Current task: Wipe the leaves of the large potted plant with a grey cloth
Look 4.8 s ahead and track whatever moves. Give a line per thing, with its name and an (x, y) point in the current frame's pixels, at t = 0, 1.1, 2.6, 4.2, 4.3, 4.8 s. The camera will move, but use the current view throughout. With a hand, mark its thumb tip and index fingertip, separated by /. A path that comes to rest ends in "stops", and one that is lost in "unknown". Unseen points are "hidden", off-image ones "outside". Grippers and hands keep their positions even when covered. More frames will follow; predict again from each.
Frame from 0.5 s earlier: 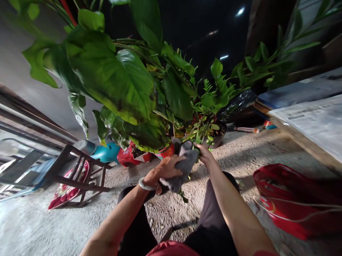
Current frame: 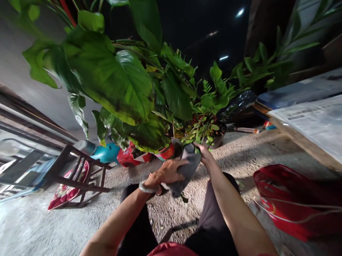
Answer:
grey cloth with yellow lining: (184, 169) (162, 183) (163, 150) (189, 162) (184, 163) (178, 175)
left hand: (183, 179)/(190, 163) (157, 190)/(166, 169) (162, 155)/(166, 137) (187, 166)/(194, 156) (183, 166)/(190, 155) (177, 176)/(185, 161)
right hand: (191, 142)/(193, 142) (190, 142)/(192, 142) (193, 140)/(195, 142) (195, 136)/(196, 141) stops

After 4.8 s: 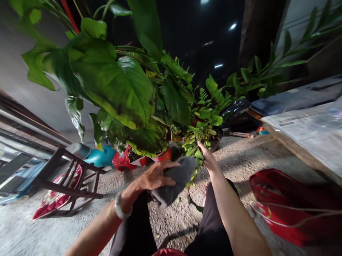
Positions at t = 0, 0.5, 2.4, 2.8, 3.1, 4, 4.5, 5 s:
grey cloth with yellow lining: (176, 180) (177, 172) (159, 200) (142, 190) (151, 174) (156, 178) (141, 158) (138, 147)
left hand: (175, 181)/(183, 166) (175, 177)/(182, 160) (156, 213)/(166, 182) (140, 198)/(142, 170) (161, 195)/(153, 166) (163, 219)/(156, 175) unknown
right hand: (196, 140)/(194, 143) (196, 141)/(195, 142) (199, 153)/(202, 154) (174, 169)/(176, 165) (143, 210)/(151, 184) (154, 192)/(161, 176) (133, 168)/(148, 152) (132, 157)/(144, 143)

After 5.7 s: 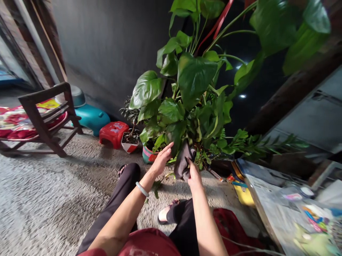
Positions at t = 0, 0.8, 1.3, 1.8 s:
grey cloth with yellow lining: (184, 159) (194, 165) (202, 170) (181, 173)

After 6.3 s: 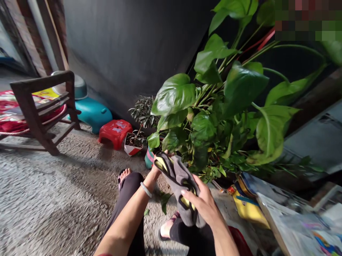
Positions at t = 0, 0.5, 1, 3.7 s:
right hand: (183, 181)/(186, 167) (182, 183)/(184, 168) (180, 181)/(183, 170) (186, 200)/(189, 179)

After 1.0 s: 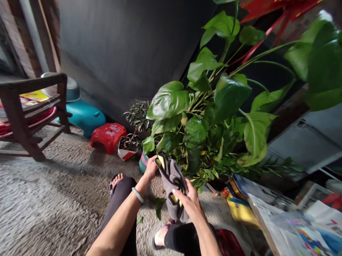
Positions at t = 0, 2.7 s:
grey cloth with yellow lining: (173, 186) (177, 195)
left hand: (164, 158)/(161, 161) (155, 137)/(154, 138)
right hand: (175, 185)/(178, 174) (180, 203)/(183, 183)

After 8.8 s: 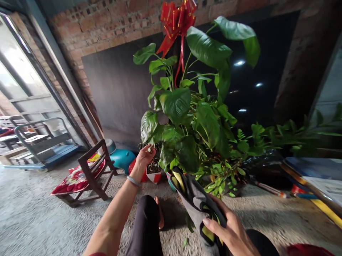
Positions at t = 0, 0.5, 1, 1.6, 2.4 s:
grey cloth with yellow lining: (199, 208) (175, 177) (174, 178) (222, 213) (240, 127)
left hand: (151, 145)/(148, 143) (165, 158)/(160, 161) (165, 158)/(162, 161) (193, 144)/(190, 137) (196, 145)/(185, 145)
right hand: (205, 217)/(202, 196) (177, 175)/(178, 162) (175, 178)/(177, 165) (227, 211)/(226, 198) (238, 139)/(251, 125)

